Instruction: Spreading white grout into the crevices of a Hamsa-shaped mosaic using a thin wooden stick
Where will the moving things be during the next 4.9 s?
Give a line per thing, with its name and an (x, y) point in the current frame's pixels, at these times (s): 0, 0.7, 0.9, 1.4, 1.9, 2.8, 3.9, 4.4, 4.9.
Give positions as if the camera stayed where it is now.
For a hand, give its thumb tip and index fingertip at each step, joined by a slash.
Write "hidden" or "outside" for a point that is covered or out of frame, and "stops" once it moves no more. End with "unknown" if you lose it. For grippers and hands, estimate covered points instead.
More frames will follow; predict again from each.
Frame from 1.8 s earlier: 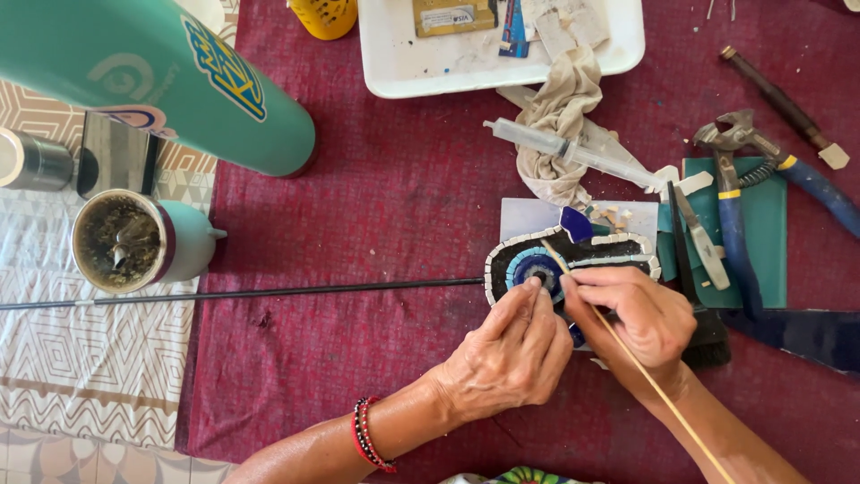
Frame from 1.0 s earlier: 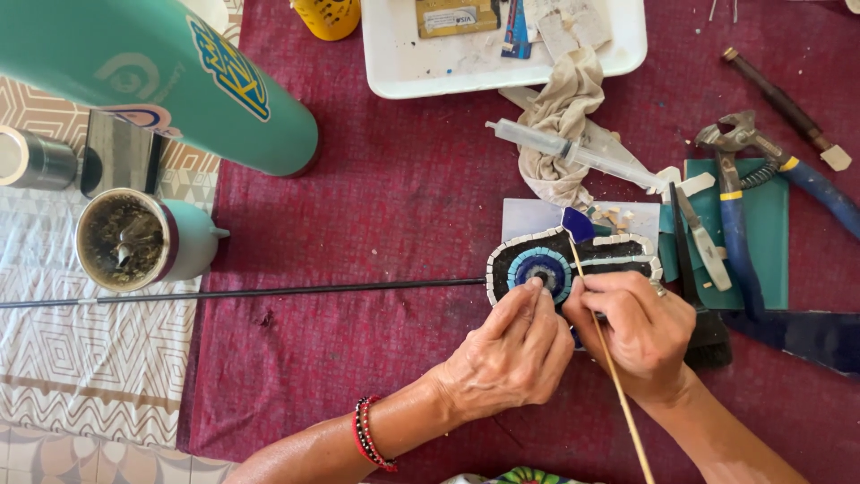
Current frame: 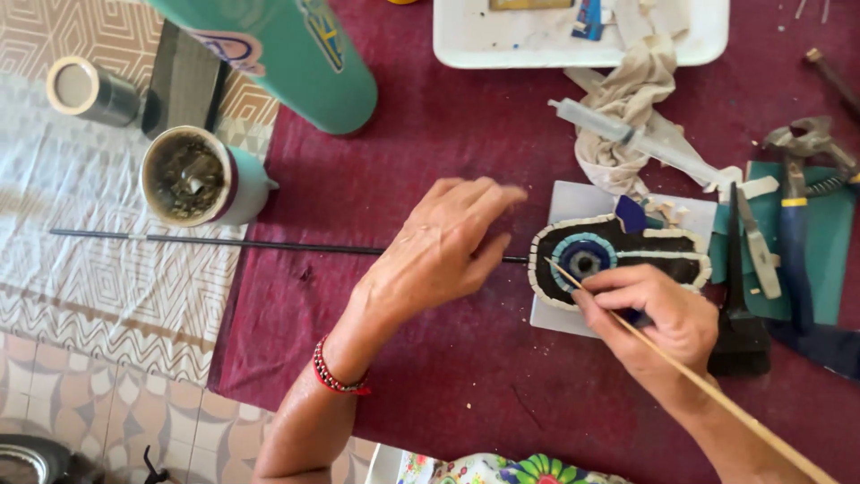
thin wooden stick: (691, 374) (668, 368) (671, 375) (683, 374) (714, 250) (747, 256) (738, 304) (727, 307) (728, 314)
left hand: (501, 230)/(521, 201) (504, 259)/(499, 260) (504, 260)/(500, 258) (503, 258)/(499, 259) (497, 261)/(508, 254) (511, 254)/(518, 255) (567, 324)/(590, 254) (568, 328)/(586, 234) (566, 326)/(584, 231)
right hand: (579, 290)/(593, 307) (569, 282)/(583, 299) (568, 291)/(583, 314) (572, 292)/(590, 316) (615, 277)/(651, 236) (641, 288)/(646, 271) (621, 298)/(644, 298) (615, 300)/(634, 299) (622, 300)/(643, 299)

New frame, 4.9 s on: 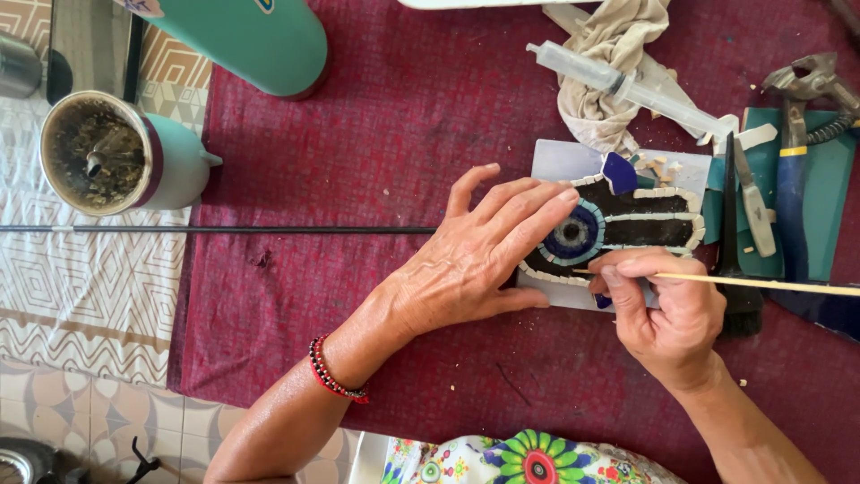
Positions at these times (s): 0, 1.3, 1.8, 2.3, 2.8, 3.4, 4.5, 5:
thin wooden stick: (723, 281) (725, 294) (723, 297) (747, 277) (800, 321) (776, 200) (766, 247) (767, 237)
left hand: (552, 302)/(569, 199) (574, 274)/(588, 212) (574, 273)/(588, 214) (599, 302)/(607, 228) (648, 267)/(635, 278) (589, 229)/(573, 229) (572, 241)/(618, 226) (587, 279)/(638, 241)
right hand: (610, 271)/(632, 270) (605, 278)/(618, 276) (608, 279)/(630, 280) (658, 260)/(689, 268) (704, 281)/(727, 302) (621, 267)/(639, 247) (629, 262)/(650, 255) (624, 266)/(641, 259)

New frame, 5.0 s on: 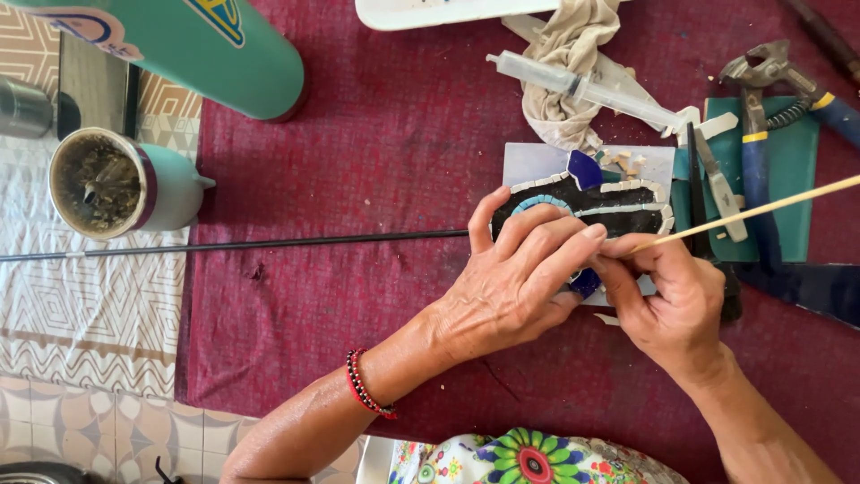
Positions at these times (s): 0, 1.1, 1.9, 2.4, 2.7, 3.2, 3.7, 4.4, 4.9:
thin wooden stick: (728, 219) (729, 220) (732, 247) (733, 198) (738, 201) (743, 205) (740, 218) (742, 225) (763, 239)
left hand: (558, 271)/(596, 230) (550, 271)/(583, 221) (553, 271)/(582, 224) (554, 271)/(582, 222) (555, 271)/(580, 221) (555, 270)/(580, 221) (558, 271)/(580, 222) (560, 270)/(581, 221) (575, 255)/(596, 248)
right hand: (598, 257)/(612, 249) (598, 258)/(615, 248) (610, 249)/(624, 242) (617, 246)/(628, 236) (622, 238)/(632, 233) (622, 242)/(634, 234) (614, 244)/(632, 238) (624, 241)/(639, 234) (667, 237)/(667, 243)

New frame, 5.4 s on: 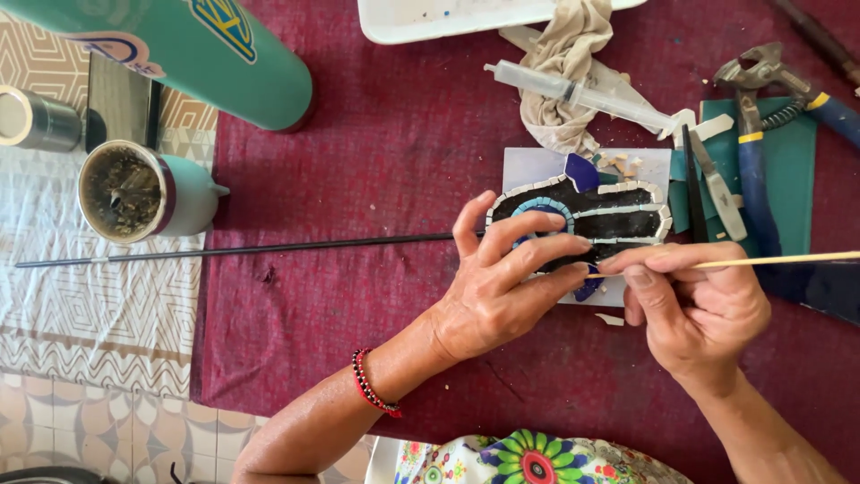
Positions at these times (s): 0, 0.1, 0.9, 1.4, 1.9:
thin wooden stick: (728, 263) (729, 265) (744, 363) (731, 398) (737, 413)
left hand: (576, 265)/(581, 273) (571, 264)/(578, 272) (557, 234)/(533, 243) (560, 258)/(582, 253) (592, 306)/(590, 280)
right hand: (638, 264)/(660, 267) (636, 263)/(658, 267) (640, 301)/(681, 319) (625, 303)/(649, 325) (621, 323)/(650, 347)

